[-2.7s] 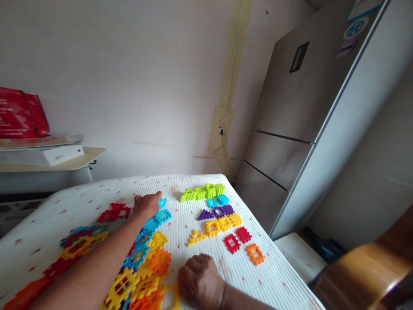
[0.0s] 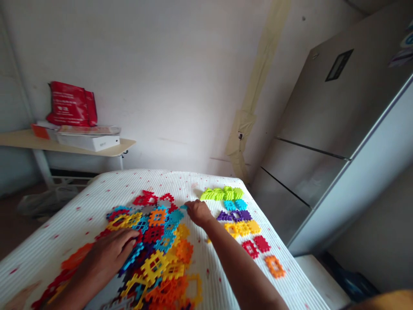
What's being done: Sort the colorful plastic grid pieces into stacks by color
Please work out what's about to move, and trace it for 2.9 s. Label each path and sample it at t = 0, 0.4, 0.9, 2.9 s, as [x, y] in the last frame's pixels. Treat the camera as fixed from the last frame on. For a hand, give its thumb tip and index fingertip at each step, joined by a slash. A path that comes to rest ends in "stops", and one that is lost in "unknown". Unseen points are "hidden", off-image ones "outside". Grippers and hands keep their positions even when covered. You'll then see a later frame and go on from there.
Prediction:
light blue grid piece: [181, 211] [199, 216] [197, 212] hidden
right hand: [190, 209]/[186, 207] [202, 209]/[199, 203] [198, 215]/[203, 210] [184, 216]/[179, 214]

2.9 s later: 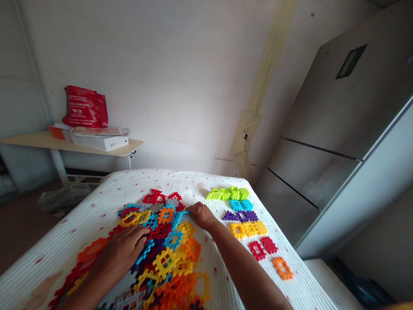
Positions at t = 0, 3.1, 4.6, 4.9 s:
light blue grid piece: hidden [180, 224] [198, 223] [199, 224]
left hand: [146, 237]/[150, 233] [93, 236]/[98, 236] [195, 224]/[191, 227] [199, 229]/[194, 233]
right hand: [191, 215]/[187, 213] [223, 233]/[221, 238] [201, 236]/[204, 221] [199, 238]/[205, 216]

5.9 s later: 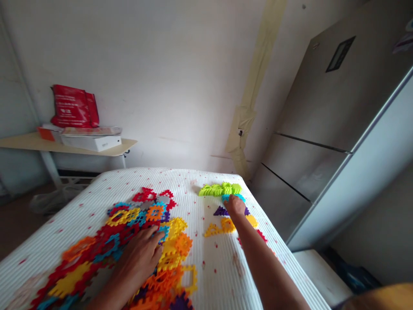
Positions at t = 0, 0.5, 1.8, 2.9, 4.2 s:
light blue grid piece: [164, 232] [163, 234] [173, 222] [227, 198] hidden
left hand: [158, 242]/[164, 234] [154, 239]/[164, 228] [167, 222]/[166, 218] [159, 241]/[163, 238] [106, 228]/[115, 228]

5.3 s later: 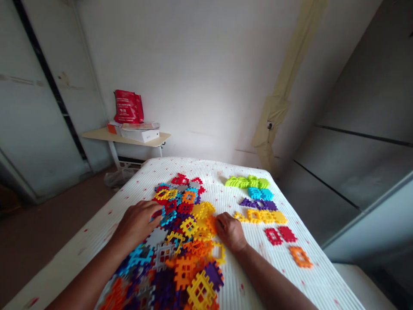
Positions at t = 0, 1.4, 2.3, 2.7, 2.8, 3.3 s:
light blue square frame piece: hidden [164, 211] [186, 213] [218, 199] [230, 195] [236, 192]
left hand: [161, 217]/[165, 212] [159, 216]/[168, 205] [182, 211]/[180, 207] [175, 217]/[171, 211] [168, 220]/[166, 214] [158, 223]/[157, 217]
right hand: [218, 220]/[216, 226] [217, 220]/[216, 225] [188, 225]/[188, 207] [221, 208]/[217, 197] [233, 203]/[229, 193] [240, 197]/[239, 194]

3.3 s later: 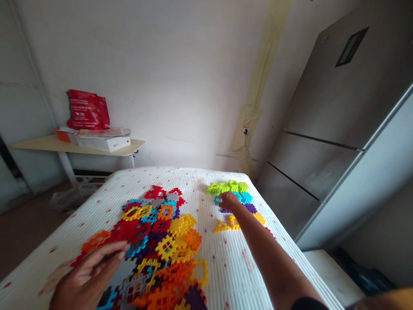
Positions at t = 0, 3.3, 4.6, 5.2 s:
left hand: [124, 254]/[123, 245] [113, 255]/[113, 248] [90, 272]/[104, 271] outside/[95, 309]
right hand: [222, 204]/[221, 201] [214, 199]/[215, 201] [203, 249]/[203, 255] [202, 249]/[203, 256]

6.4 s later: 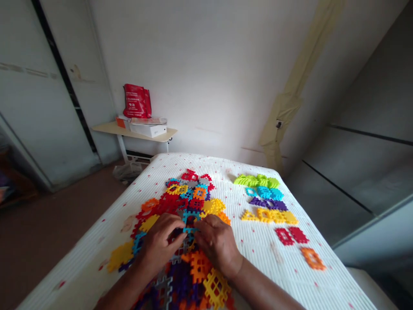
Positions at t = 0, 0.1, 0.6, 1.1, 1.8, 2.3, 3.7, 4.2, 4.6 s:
light blue round-hole piece: [190, 221] [190, 220] [213, 211] [251, 190] stops
left hand: [182, 230]/[183, 230] [184, 230]/[184, 233] [190, 235]/[187, 236] [187, 235]/[185, 230] [184, 234]/[184, 230] [186, 232]/[185, 230] [183, 229]/[183, 229] [148, 229]/[154, 231] [136, 249]/[156, 236]
right hand: [197, 232]/[193, 230] [196, 232]/[195, 234] [221, 219]/[218, 219] [259, 192]/[256, 192] [257, 190]/[256, 191] [258, 190]/[255, 190] [260, 201]/[253, 196] [235, 220]/[229, 214] [226, 230]/[220, 227]

